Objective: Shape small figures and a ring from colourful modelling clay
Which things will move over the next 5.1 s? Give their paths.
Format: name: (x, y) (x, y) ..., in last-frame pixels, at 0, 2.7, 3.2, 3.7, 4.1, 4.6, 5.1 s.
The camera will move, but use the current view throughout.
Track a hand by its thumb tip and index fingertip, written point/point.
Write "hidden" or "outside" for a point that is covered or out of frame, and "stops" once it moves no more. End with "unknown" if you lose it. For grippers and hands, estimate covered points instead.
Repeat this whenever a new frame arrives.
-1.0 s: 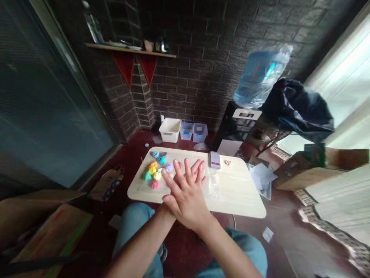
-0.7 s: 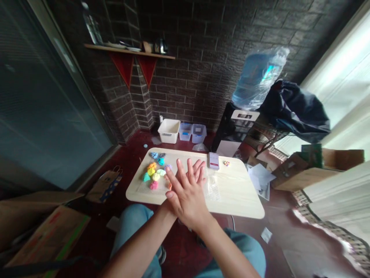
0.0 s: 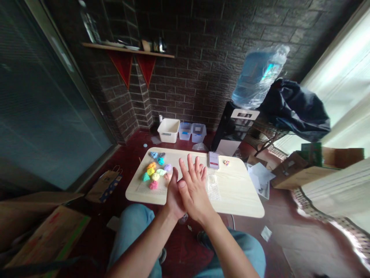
right hand: (179, 179)/(180, 158) (167, 192)/(164, 170) (171, 186)/(168, 165) (180, 182)/(179, 164) (216, 176)/(205, 164) (184, 176)/(182, 158) (183, 176)/(184, 159)

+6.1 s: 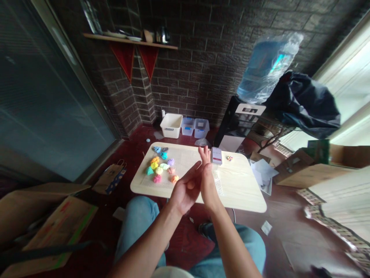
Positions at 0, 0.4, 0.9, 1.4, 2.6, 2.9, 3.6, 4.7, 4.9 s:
peach clay ball: (191, 185) hidden hidden hidden (182, 184) (193, 179) (196, 178) (194, 181) (190, 175)
left hand: (195, 171)/(201, 161) (178, 161)/(189, 150) (174, 166)/(188, 154) (179, 168)/(192, 158) (181, 164)/(195, 161) (179, 165)/(190, 164) (194, 182)/(195, 173) (194, 185)/(196, 177) (186, 176)/(190, 170)
right hand: (203, 165)/(201, 148) (177, 178)/(176, 156) (172, 184)/(176, 159) (175, 183)/(178, 162) (183, 191)/(184, 179) (193, 184)/(191, 177) (201, 181)/(192, 176) (199, 184)/(195, 178) (199, 187)/(200, 175)

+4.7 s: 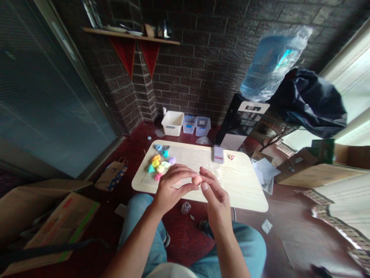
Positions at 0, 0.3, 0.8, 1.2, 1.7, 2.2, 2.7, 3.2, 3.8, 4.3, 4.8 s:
left hand: (197, 185)/(199, 177) (188, 175)/(192, 169) (191, 177)/(199, 177) (199, 184)/(199, 174) (194, 178)/(197, 177) (194, 178)/(199, 181) (198, 180)/(202, 181) (195, 178)/(200, 183) (195, 177)/(198, 183) (183, 161)/(201, 163) (192, 163)/(207, 158)
right hand: (202, 183)/(197, 178) (202, 187)/(202, 175) (199, 189)/(201, 178) (200, 189)/(202, 179) (200, 188)/(203, 176) (198, 188)/(201, 176) (199, 188)/(202, 178) (198, 189)/(201, 179) (200, 189)/(202, 176) (196, 186)/(195, 178) (199, 171)/(203, 148)

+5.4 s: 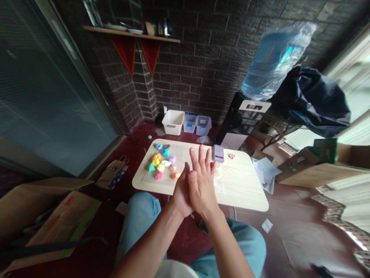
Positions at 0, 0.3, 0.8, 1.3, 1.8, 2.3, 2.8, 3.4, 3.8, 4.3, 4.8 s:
peach clay ball: (195, 188) (196, 189) (196, 188) (196, 188) (187, 180) (208, 167) (213, 166) (210, 167) (207, 171) (206, 172) (203, 173)
left hand: (189, 162)/(203, 154) (191, 164)/(208, 158) (191, 162)/(209, 157) (193, 165)/(209, 162) (184, 155)/(201, 153) (191, 161)/(199, 161) (199, 170)/(203, 169) stops
right hand: (190, 170)/(191, 149) (201, 166)/(196, 149) (201, 164)/(196, 150) (211, 163)/(199, 152) (190, 182)/(191, 169) (209, 170)/(203, 167) (216, 166)/(212, 168) (208, 170)/(208, 169) (206, 174)/(206, 169) (208, 174)/(207, 171) (206, 178)/(206, 171)

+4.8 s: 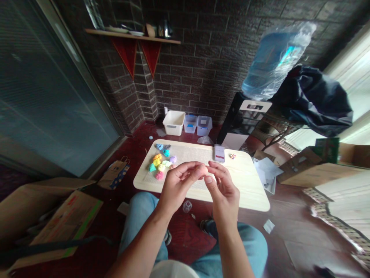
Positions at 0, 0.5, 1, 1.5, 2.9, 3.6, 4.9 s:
left hand: (202, 170)/(204, 165) (203, 171)/(205, 167) (204, 175)/(204, 166) (203, 173)/(204, 168) (205, 178)/(204, 169) (202, 176)/(202, 167) (200, 173)/(201, 165)

